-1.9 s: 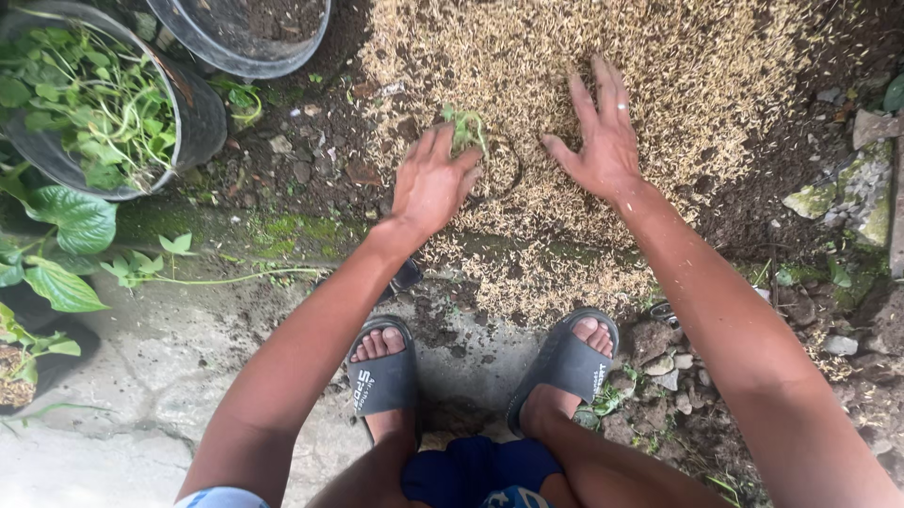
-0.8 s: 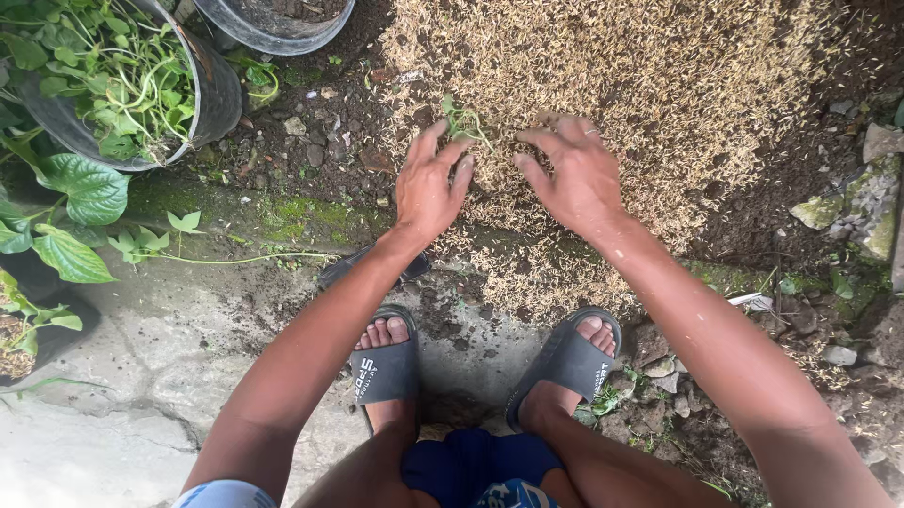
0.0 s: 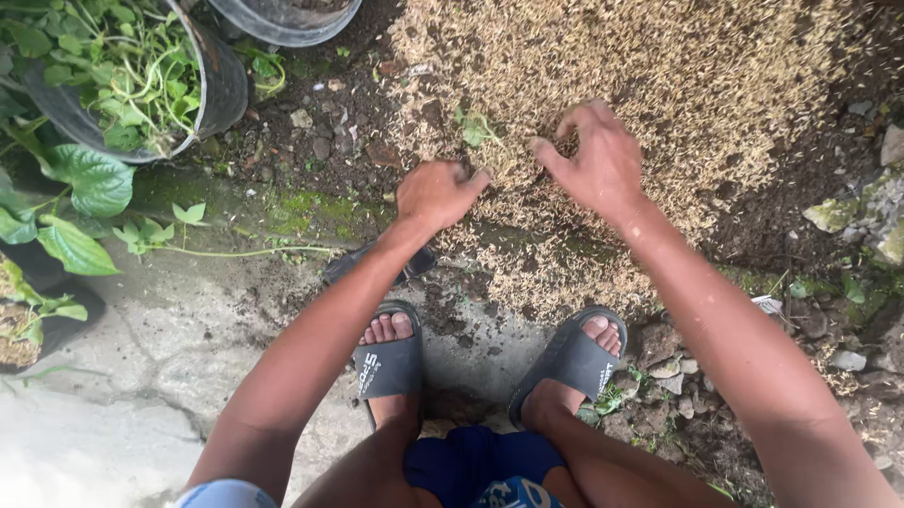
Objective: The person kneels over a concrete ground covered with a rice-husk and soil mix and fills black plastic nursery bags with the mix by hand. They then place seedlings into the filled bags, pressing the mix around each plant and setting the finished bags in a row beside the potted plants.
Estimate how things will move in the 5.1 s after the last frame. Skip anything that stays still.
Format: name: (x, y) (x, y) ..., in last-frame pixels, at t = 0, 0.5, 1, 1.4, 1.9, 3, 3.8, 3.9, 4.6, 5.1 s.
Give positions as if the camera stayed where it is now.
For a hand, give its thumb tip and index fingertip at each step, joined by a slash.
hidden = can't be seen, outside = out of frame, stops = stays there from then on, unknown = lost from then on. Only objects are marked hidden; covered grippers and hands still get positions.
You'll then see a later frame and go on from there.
left hand: (487, 175)/(459, 201) (469, 164)/(455, 182) (463, 186)/(450, 195) (469, 151)/(445, 178) (463, 156)/(446, 169) (478, 183)/(475, 180) (478, 188)/(467, 185) (479, 165)/(462, 163) (467, 148)/(453, 170) (490, 176)/(488, 159)
right hand: (543, 143)/(565, 143) (552, 150)/(559, 163) (542, 144)/(544, 144) (531, 145)/(553, 153) (531, 154)/(551, 168) (528, 174)/(510, 156) (506, 202)/(492, 186) (505, 178)/(502, 177) (538, 165)/(549, 180) (546, 140)/(551, 112)

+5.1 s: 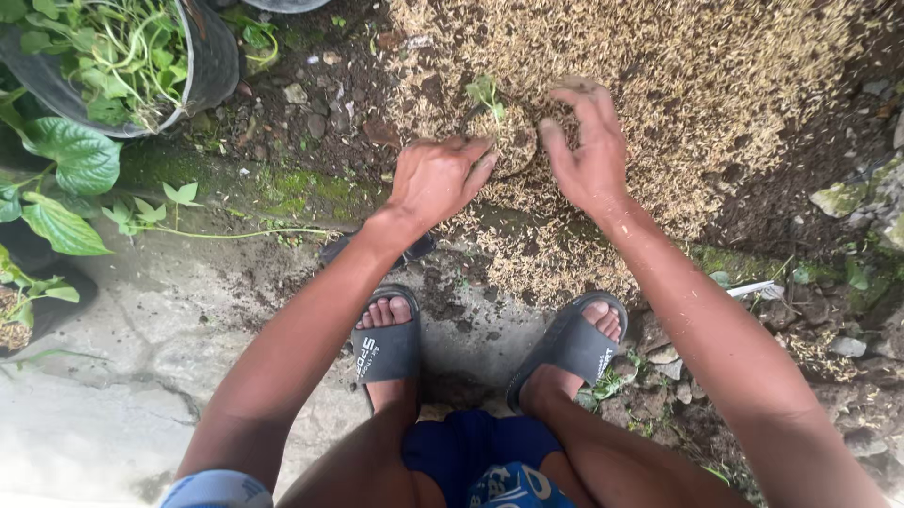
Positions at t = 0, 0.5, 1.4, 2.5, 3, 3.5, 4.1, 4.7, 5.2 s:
filled black nursery bag with seedling: (503, 140) (502, 140) (503, 142) (279, 264) (84, 380) (60, 370) (31, 387) stops
left hand: (490, 158)/(489, 140) (477, 187)/(489, 160) (484, 168)/(484, 136) (274, 305)/(292, 289) (99, 392)/(117, 377) (82, 383)/(119, 384) (107, 308)/(8, 316) (105, 296)/(67, 313) (103, 312)/outside
right hand: (549, 120)/(554, 91) (612, 161)/(607, 129) (523, 141)/(514, 131) (613, 162)/(621, 155) (610, 160)/(622, 156) (613, 163)/(626, 159) (614, 180)/(626, 173) (613, 187)/(619, 182) (631, 198)/(633, 192)

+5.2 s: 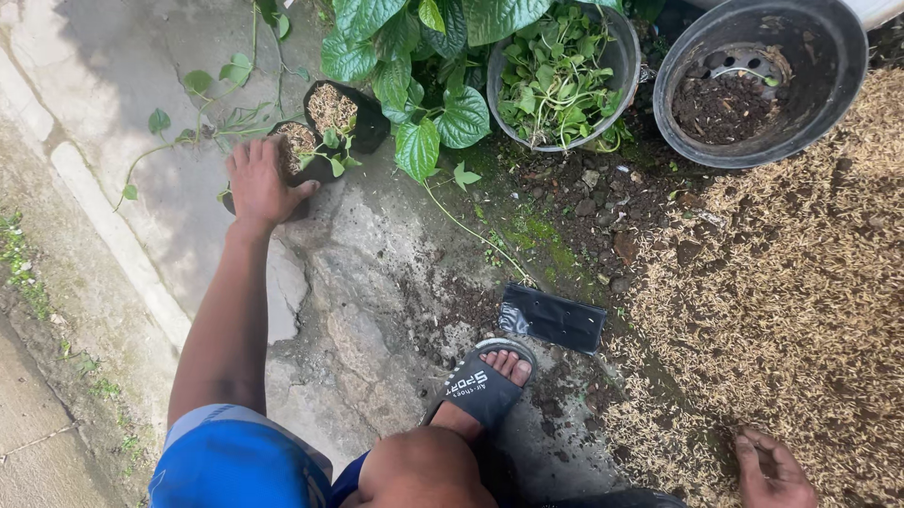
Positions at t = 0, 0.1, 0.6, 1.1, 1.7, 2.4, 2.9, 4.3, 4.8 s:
flat stack of black plastic nursery bags: (554, 317) (554, 317) (554, 317) (554, 317) (554, 317) (527, 270) (498, 280) (663, 346) (664, 346)
left hand: (319, 185)/(281, 132) (323, 180)/(287, 139) (286, 143)/(259, 133) (291, 140)/(270, 130) (511, 338)/(526, 298) (522, 279)/(529, 235) (490, 304)/(479, 286) (631, 362)/(644, 355) (618, 360)/(634, 352)
right hand: (742, 439)/(745, 435) (743, 442)/(746, 440) (744, 447)/(748, 443) (745, 449)/(751, 439) (780, 323)/(859, 307) (710, 407)/(703, 365) (698, 372)/(677, 329) (673, 357)/(663, 349) (689, 354)/(676, 351)

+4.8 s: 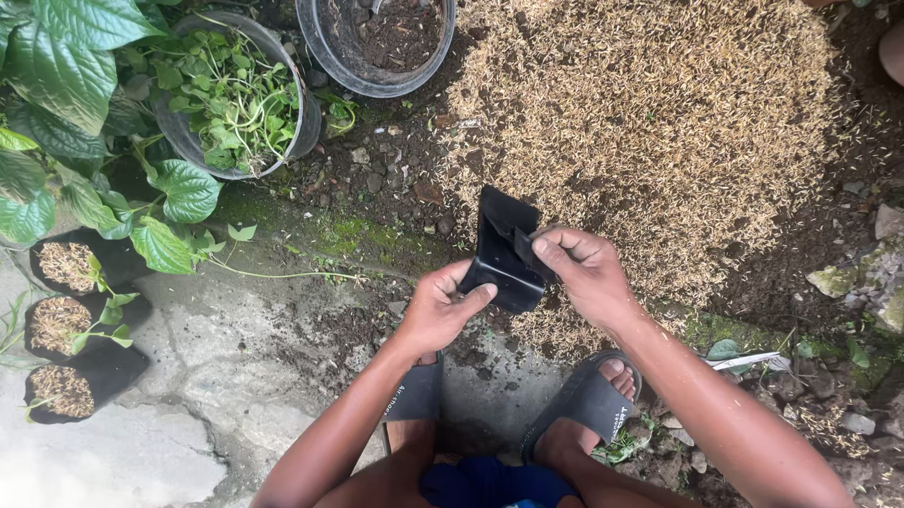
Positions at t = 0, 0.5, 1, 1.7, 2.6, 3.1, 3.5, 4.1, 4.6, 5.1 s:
flat stack of black plastic nursery bags: (504, 257) (489, 261) (505, 260) (513, 269) (464, 255) (484, 268) (491, 277) (498, 286) (489, 261) (478, 263)
left hand: (492, 289)/(501, 272) (484, 262)/(498, 268) (501, 284)/(485, 289) (495, 279)/(494, 277) (462, 278)/(474, 268) (476, 283)/(489, 264) (479, 293)/(486, 275) (488, 290)/(501, 282) (484, 294)/(481, 272) (485, 289)/(466, 305)
right hand: (536, 245)/(527, 249) (549, 242)/(537, 253) (501, 296)/(521, 282) (542, 286)/(542, 266) (473, 321)/(471, 255) (503, 263)/(487, 244) (499, 279)/(502, 274) (515, 274)/(518, 278) (508, 274)/(521, 262) (494, 293)/(500, 281)

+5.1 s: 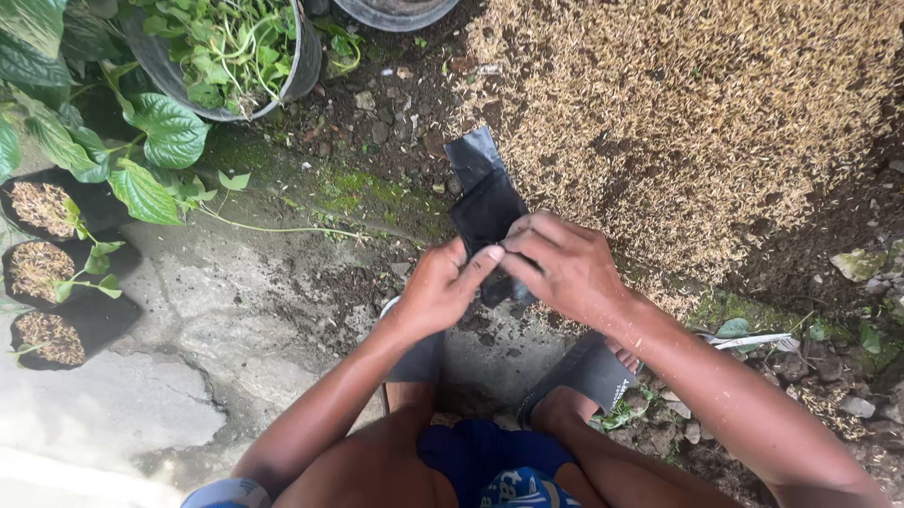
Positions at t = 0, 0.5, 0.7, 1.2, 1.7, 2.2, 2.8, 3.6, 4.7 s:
flat stack of black plastic nursery bags: (490, 229) (485, 227) (480, 247) (470, 234) (340, 149) stops
empty black plastic nursery bag: hidden hidden hidden (560, 198) (605, 160) (510, 234) (528, 167) (564, 132) (544, 84)
left hand: (494, 255)/(472, 270) (492, 253)/(491, 262) (486, 233)/(493, 239) (457, 229)/(474, 237) (325, 194)/(340, 195) (497, 237)/(508, 236) (552, 176)/(537, 181) (547, 149)/(535, 160) (478, 108)/(481, 83)
right hand: (503, 261)/(511, 248) (513, 253)/(521, 221) (514, 244)/(519, 231) (528, 226)/(527, 221) (594, 184)/(590, 208) (546, 252)/(516, 199) (546, 195)/(551, 194) (607, 149)/(606, 154) (594, 101)/(596, 96)

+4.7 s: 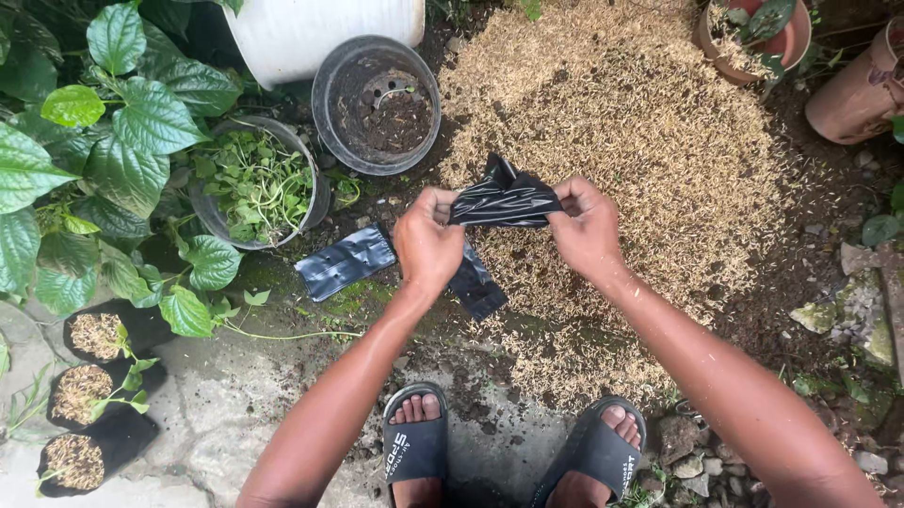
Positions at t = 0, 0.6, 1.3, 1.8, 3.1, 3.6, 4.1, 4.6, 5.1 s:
empty black plastic nursery bag: (506, 198) (500, 198) (506, 238) (518, 236) (513, 254) (511, 242) (500, 247) (480, 253) (482, 251)
left hand: (456, 220)/(456, 201) (459, 218)/(448, 170) (490, 238)/(479, 206) (482, 250)/(476, 215) (478, 238)/(476, 241) (472, 242)/(467, 245) (462, 245)/(456, 241) (440, 241)/(432, 233) (451, 250)/(436, 231)
right hand: (548, 206)/(548, 202) (542, 197)/(549, 163) (511, 266)/(511, 249) (519, 239)/(514, 231) (512, 277)/(501, 241) (530, 228)/(504, 232) (517, 237)/(494, 248) (498, 232)/(473, 249) (509, 226)/(472, 236)

